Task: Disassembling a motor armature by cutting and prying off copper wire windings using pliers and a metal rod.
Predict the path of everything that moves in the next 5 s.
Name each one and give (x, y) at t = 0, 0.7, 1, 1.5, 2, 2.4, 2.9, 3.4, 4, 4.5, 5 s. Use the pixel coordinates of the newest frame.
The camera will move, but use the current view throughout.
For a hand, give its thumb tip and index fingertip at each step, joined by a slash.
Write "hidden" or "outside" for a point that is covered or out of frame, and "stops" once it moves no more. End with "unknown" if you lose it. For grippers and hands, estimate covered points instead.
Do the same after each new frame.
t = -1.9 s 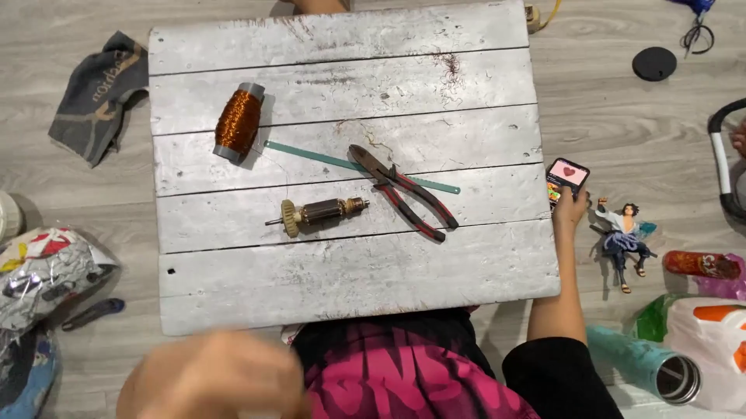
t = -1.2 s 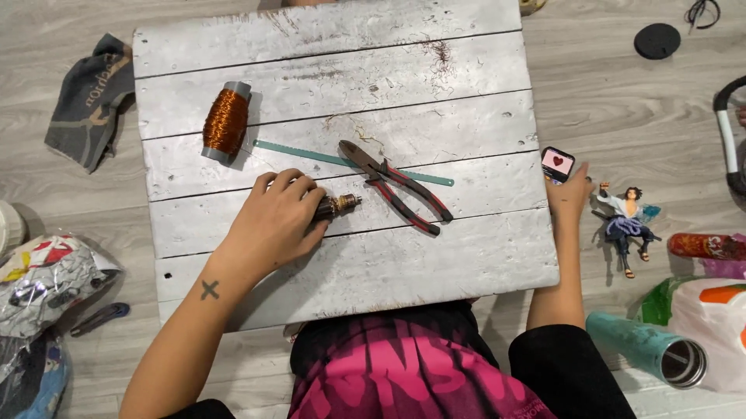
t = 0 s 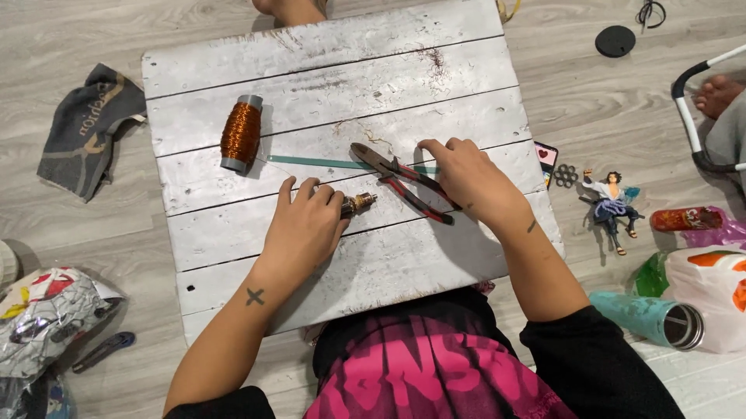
motor armature with gear: (343, 208) (343, 207) (343, 212) (355, 221) (355, 221) (355, 221) (377, 212) (375, 199) (390, 217) (391, 219) (395, 221)
red and black cutting pliers: (400, 180) (413, 167) (475, 149) (519, 148) stops
teal hacksaw blade: (356, 165) (356, 165) (356, 165) (366, 178) (367, 155) (412, 116) (394, 170) (378, 163) (374, 168) (370, 168) (363, 154)
left hand: (344, 221)/(337, 198) (345, 218)/(340, 193) (346, 224)/(339, 196) (431, 305)/(424, 276) (439, 279)/(424, 255) (441, 276)/(427, 253) (344, 198)/(357, 167) (359, 190)/(358, 166) (382, 206)/(376, 184) stops
right hand: (447, 170)/(424, 145) (429, 192)/(430, 155) (484, 174)/(491, 141) (423, 179)/(420, 169) (431, 156)/(433, 153) (467, 183)/(454, 166) (444, 271)/(430, 242) (415, 262)/(416, 213) (415, 268)/(410, 214) (416, 266)/(409, 214) (409, 247)/(401, 194)

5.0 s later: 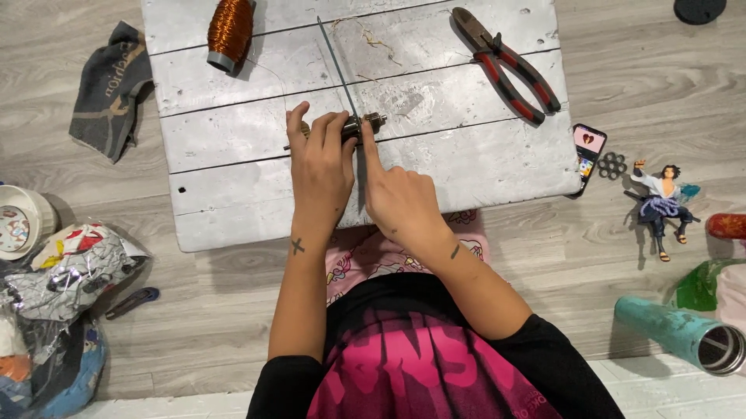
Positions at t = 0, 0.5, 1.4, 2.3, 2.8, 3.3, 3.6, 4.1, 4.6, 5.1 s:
teal hacksaw blade: (349, 95) (358, 127) (355, 115) (350, 100) (372, 154) (367, 140) (362, 130) (360, 124) (347, 88) (361, 125)
right hand: (378, 179)/(372, 120) (392, 216)/(378, 154) (386, 205)/(376, 144) (381, 189)/(371, 129) (399, 239)/(390, 179) (393, 223)/(385, 163) (387, 215)/(378, 156) (391, 210)/(379, 151) (378, 184)/(366, 122) (391, 222)/(377, 159)

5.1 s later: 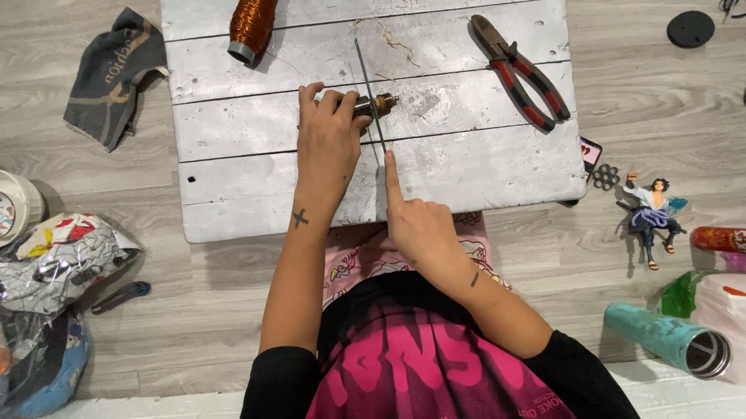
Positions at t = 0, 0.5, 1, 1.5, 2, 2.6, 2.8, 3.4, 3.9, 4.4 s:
teal hacksaw blade: (377, 115) (386, 146) (384, 137) (383, 150) (383, 141) (359, 74) (359, 73) (382, 135) (368, 98) (370, 106)
right hand: (401, 211)/(390, 150) (416, 238)/(404, 177) (389, 238)/(402, 167) (401, 234)/(397, 176) (402, 231)/(399, 163) (390, 158)/(375, 99) (390, 164)/(376, 104) (402, 219)/(400, 161) (396, 190)/(384, 131) (401, 188)/(387, 132)

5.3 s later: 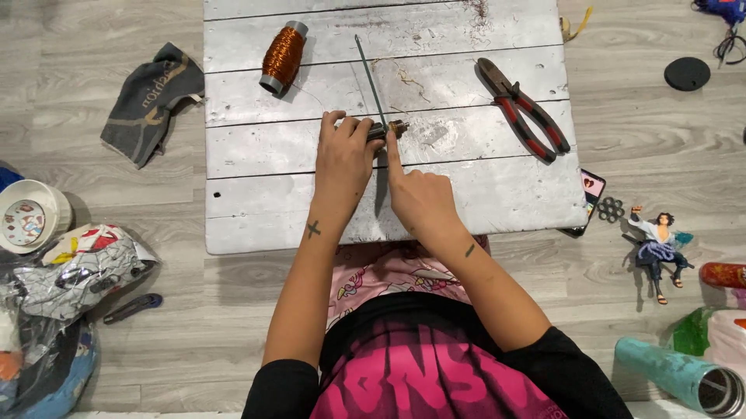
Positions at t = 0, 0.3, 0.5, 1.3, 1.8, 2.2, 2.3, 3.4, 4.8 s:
teal hacksaw blade: (380, 107) (399, 162) (393, 140) (382, 113) (400, 165) (392, 147) (394, 142) (383, 122) (389, 127)
right hand: (407, 184)/(394, 132) (420, 251)/(409, 185) (418, 219)/(404, 162) (410, 195)/(397, 141) (400, 251)/(411, 190) (418, 230)/(414, 176) (419, 226)/(417, 175) (418, 203)/(406, 148) (421, 204)/(412, 151)

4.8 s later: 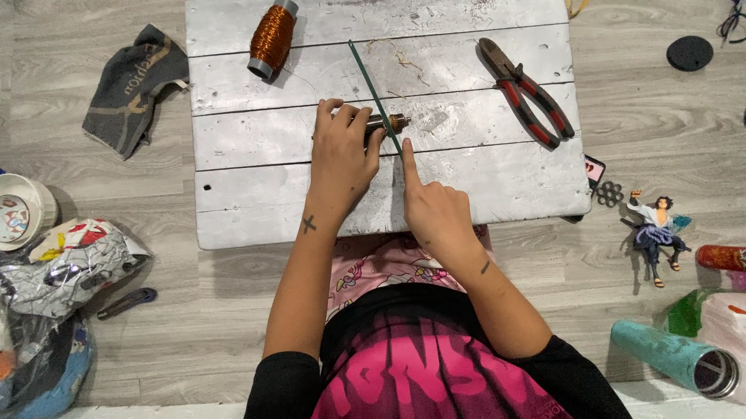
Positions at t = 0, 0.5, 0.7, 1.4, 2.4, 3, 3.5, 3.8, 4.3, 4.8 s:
motor armature with gear: (372, 123) (373, 124) (372, 124) (369, 124) (369, 127) (361, 129) (368, 120) (379, 98) (390, 65) (390, 76)
red and black cutting pliers: (523, 91) (523, 91) (523, 91) (523, 91) (523, 91) (523, 91) (523, 91) (523, 91) (523, 91) (539, 102)
teal hacksaw blade: (384, 114) (385, 114) (392, 117) (383, 108) (389, 122) (438, 127) (472, 164) stops
left hand: (381, 132)/(369, 113) (381, 136)/(369, 112) (379, 136)/(367, 113) (379, 134)/(366, 112) (372, 139)/(366, 112) (370, 136)/(355, 111) (389, 126)/(366, 94) (397, 111)/(379, 77) (394, 73)/(391, 62) (386, 76)/(391, 66)
right hand: (417, 194)/(408, 139) (426, 173)/(411, 135) (420, 180)/(411, 143) (401, 196)/(401, 140) (435, 160)/(431, 135) (454, 179)/(468, 138) (389, 211)/(361, 195) (392, 224)/(358, 208) (409, 260)/(378, 220) (523, 143)/(542, 141)

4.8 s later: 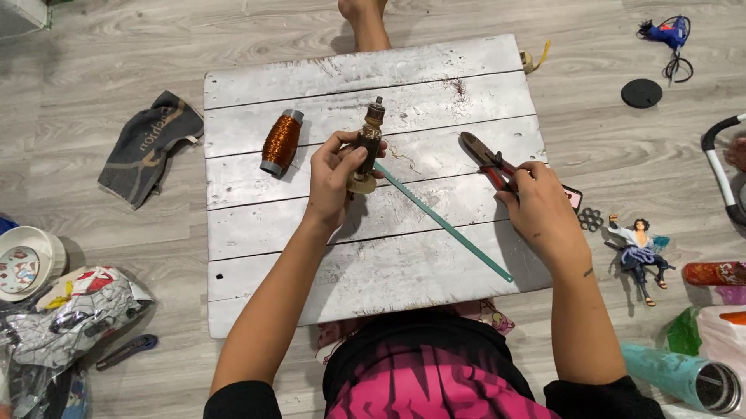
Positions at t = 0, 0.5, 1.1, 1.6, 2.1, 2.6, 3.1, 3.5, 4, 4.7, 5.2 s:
motor armature with gear: (368, 145) (355, 144) (343, 138) (343, 139) (345, 139) (347, 139) (347, 137) (349, 138) (350, 142) (340, 142) (349, 145)
red and black cutting pliers: (495, 166) (453, 147) (415, 147) (401, 149) (400, 155) (404, 152) (403, 151) (405, 156) (403, 163) (403, 158) (398, 156)
left hand: (365, 146)/(369, 137) (364, 149)/(346, 130) (365, 148)/(334, 125) (362, 144)/(334, 123) (362, 142)/(335, 130) (360, 145)/(335, 128) (359, 142)/(330, 121) (374, 150)/(342, 126) (367, 147)/(352, 134) (353, 145)/(342, 131) (366, 150)/(348, 134)
right hand: (495, 195)/(512, 192) (473, 159)/(470, 166) (419, 163)/(432, 169) (409, 170)/(418, 170) (408, 176)/(416, 173) (411, 173)/(419, 172) (413, 166)/(419, 136) (413, 175)/(409, 140) (411, 180)/(400, 154) (413, 176)/(401, 150) (420, 182)/(405, 125)

